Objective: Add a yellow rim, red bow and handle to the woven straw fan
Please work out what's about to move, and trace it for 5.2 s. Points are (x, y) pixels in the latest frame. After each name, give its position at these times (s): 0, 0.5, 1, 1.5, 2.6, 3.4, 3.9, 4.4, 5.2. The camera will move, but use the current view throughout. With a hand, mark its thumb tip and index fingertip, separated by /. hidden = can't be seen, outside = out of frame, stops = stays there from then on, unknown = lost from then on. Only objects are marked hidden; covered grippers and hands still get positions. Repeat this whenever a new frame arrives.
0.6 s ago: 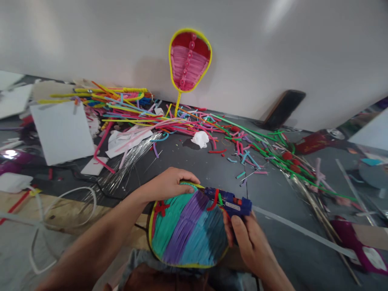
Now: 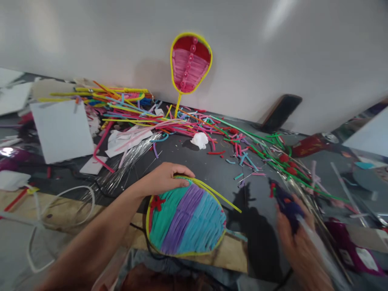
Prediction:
striped teal, purple and blue woven fan: (186, 218) (186, 217) (186, 220) (186, 220) (181, 231) (182, 219) (181, 218) (183, 220) (183, 222)
blue hot glue gun: hidden hidden (287, 203) (287, 203) (287, 203) (286, 201) (288, 202) (277, 209) (252, 225)
yellow pipe cleaner rim: (206, 188) (209, 187) (198, 184) (198, 185) (192, 192) (212, 196) (211, 191) (213, 195) (204, 190)
left hand: (189, 184)/(194, 178) (189, 183)/(194, 177) (192, 185)/(197, 181) (192, 185)/(198, 182) (191, 190)/(195, 194) (188, 181)/(192, 182) (189, 178)/(191, 179) (188, 180)/(191, 182) (189, 181)/(192, 185)

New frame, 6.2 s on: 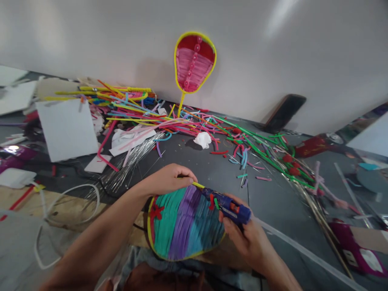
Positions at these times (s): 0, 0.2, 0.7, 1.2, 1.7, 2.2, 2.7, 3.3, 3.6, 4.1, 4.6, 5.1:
striped teal, purple and blue woven fan: (186, 222) (186, 222) (186, 222) (187, 221) (188, 222) (186, 223) (187, 224) (190, 223) (190, 224) (191, 230) (193, 231) (194, 232)
blue hot glue gun: (232, 209) (232, 209) (235, 211) (304, 204) (282, 208) stops
yellow pipe cleaner rim: (199, 186) (199, 186) (200, 187) (216, 195) (210, 192) (196, 187) (193, 186) (204, 190) (199, 188) (200, 193) (202, 193) (198, 192)
left hand: (193, 181)/(196, 186) (193, 181)/(197, 186) (193, 182)/(196, 185) (192, 181)/(195, 185) (191, 183)/(196, 186) (191, 183)/(196, 188) (195, 197)/(201, 188) (196, 195)/(199, 191) (197, 196)/(201, 185) (197, 190)/(204, 185) (199, 192)/(205, 184) (195, 202)/(202, 187)
right hand: (225, 216)/(222, 198) (225, 218)/(225, 195) (227, 219)/(225, 196) (291, 213)/(307, 195) (230, 203)/(220, 186) (209, 201)/(197, 190) (209, 204)/(199, 191) (216, 199)/(209, 188) (211, 200)/(201, 192) (213, 204)/(201, 196) stops

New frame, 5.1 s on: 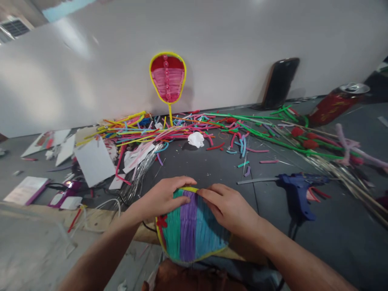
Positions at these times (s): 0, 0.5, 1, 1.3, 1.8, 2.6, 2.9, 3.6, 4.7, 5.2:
striped teal, purple and blue woven fan: (191, 226) (191, 227) (194, 224) (194, 225) (195, 222) (197, 218) (197, 219) (190, 218) (188, 222) (189, 222)
yellow pipe cleaner rim: (192, 190) (194, 190) (195, 187) (195, 188) (199, 186) (202, 183) (201, 184) (203, 186) (216, 187) (215, 183)
left hand: (190, 199)/(196, 185) (194, 193)/(197, 181) (192, 200)/(196, 186) (191, 191)/(196, 184) (193, 192)/(196, 186) (198, 186)/(203, 178) (197, 189)/(203, 179) (193, 182)/(198, 182) (198, 186)/(197, 189) (195, 184)/(196, 186)
right hand: (207, 198)/(197, 195) (207, 199)/(197, 196) (209, 195)/(199, 190) (208, 195)/(198, 192) (211, 194)/(200, 186) (213, 186)/(207, 184) (213, 185)/(207, 183) (213, 189)/(204, 189) (309, 190)/(307, 175) (303, 193)/(315, 180)

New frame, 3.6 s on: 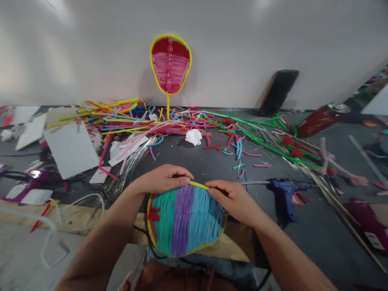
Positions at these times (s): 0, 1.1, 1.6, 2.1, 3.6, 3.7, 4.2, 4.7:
blue hot glue gun: (284, 194) (284, 194) (290, 190) (323, 231) (239, 204) (241, 205) (240, 204) (253, 204)
yellow pipe cleaner rim: (200, 186) (213, 187) (212, 184) (213, 185) (209, 187) (209, 187) (209, 186) (213, 184)
right hand: (210, 190)/(200, 189) (303, 196)/(300, 181) (290, 197)/(300, 185) (318, 235)/(292, 233) (237, 214)/(235, 190) (238, 214)/(235, 189) (238, 214)/(232, 193) unknown

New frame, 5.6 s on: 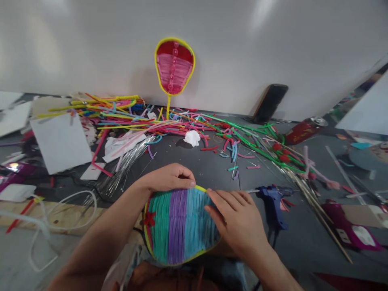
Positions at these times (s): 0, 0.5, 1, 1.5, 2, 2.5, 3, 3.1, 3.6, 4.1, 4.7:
striped teal, purple and blue woven fan: (181, 225) (178, 226) (175, 230) (175, 229) (175, 222) (178, 230) (177, 224) stops
blue hot glue gun: (273, 200) (273, 200) (273, 200) (273, 200) (270, 197) (279, 197) (264, 214) (260, 220) (243, 215) (244, 214) (275, 196)
yellow pipe cleaner rim: (201, 188) (199, 191) (204, 193) (203, 192) (207, 183) (208, 190) (209, 189) (209, 191) (204, 193) (206, 194) (210, 188)
left hand: (196, 186)/(192, 190) (197, 189)/(199, 190) (195, 190)/(195, 194) (196, 189)/(195, 193) (194, 181)/(190, 186) (194, 185)/(190, 189) (194, 185)/(193, 190) (194, 187)/(192, 191) (194, 191)/(194, 195) (193, 190)/(193, 196) (194, 186)/(192, 190)
right hand: (209, 203)/(206, 192) (206, 201)/(202, 193) (214, 204)/(211, 197) (212, 206)/(209, 199) (267, 200)/(275, 188) (280, 204)/(291, 194) unknown

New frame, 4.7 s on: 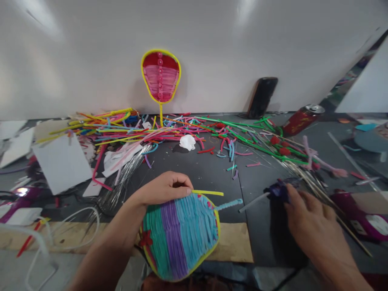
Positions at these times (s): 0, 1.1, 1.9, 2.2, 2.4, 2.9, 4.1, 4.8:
striped teal, purple and blue woven fan: (178, 235) (178, 238) (176, 236) (176, 235) (176, 235) (174, 238) (169, 243) (170, 244)
yellow pipe cleaner rim: (207, 192) (201, 197) (203, 194) (202, 192) (202, 191) (191, 193) (187, 198) (187, 197)
left hand: (191, 192)/(190, 196) (197, 195)/(197, 198) (193, 195)/(197, 194) (194, 193)/(196, 192) (194, 194)/(198, 192) (196, 199)/(203, 181) (185, 155)/(194, 152) (173, 164)/(174, 163)
right hand: (288, 201)/(287, 183) (209, 206)/(205, 200) (273, 209)/(282, 193) (276, 208)/(289, 192) (268, 209)/(270, 190) (203, 204)/(200, 198) (200, 207)/(197, 207) (202, 205)/(199, 207)

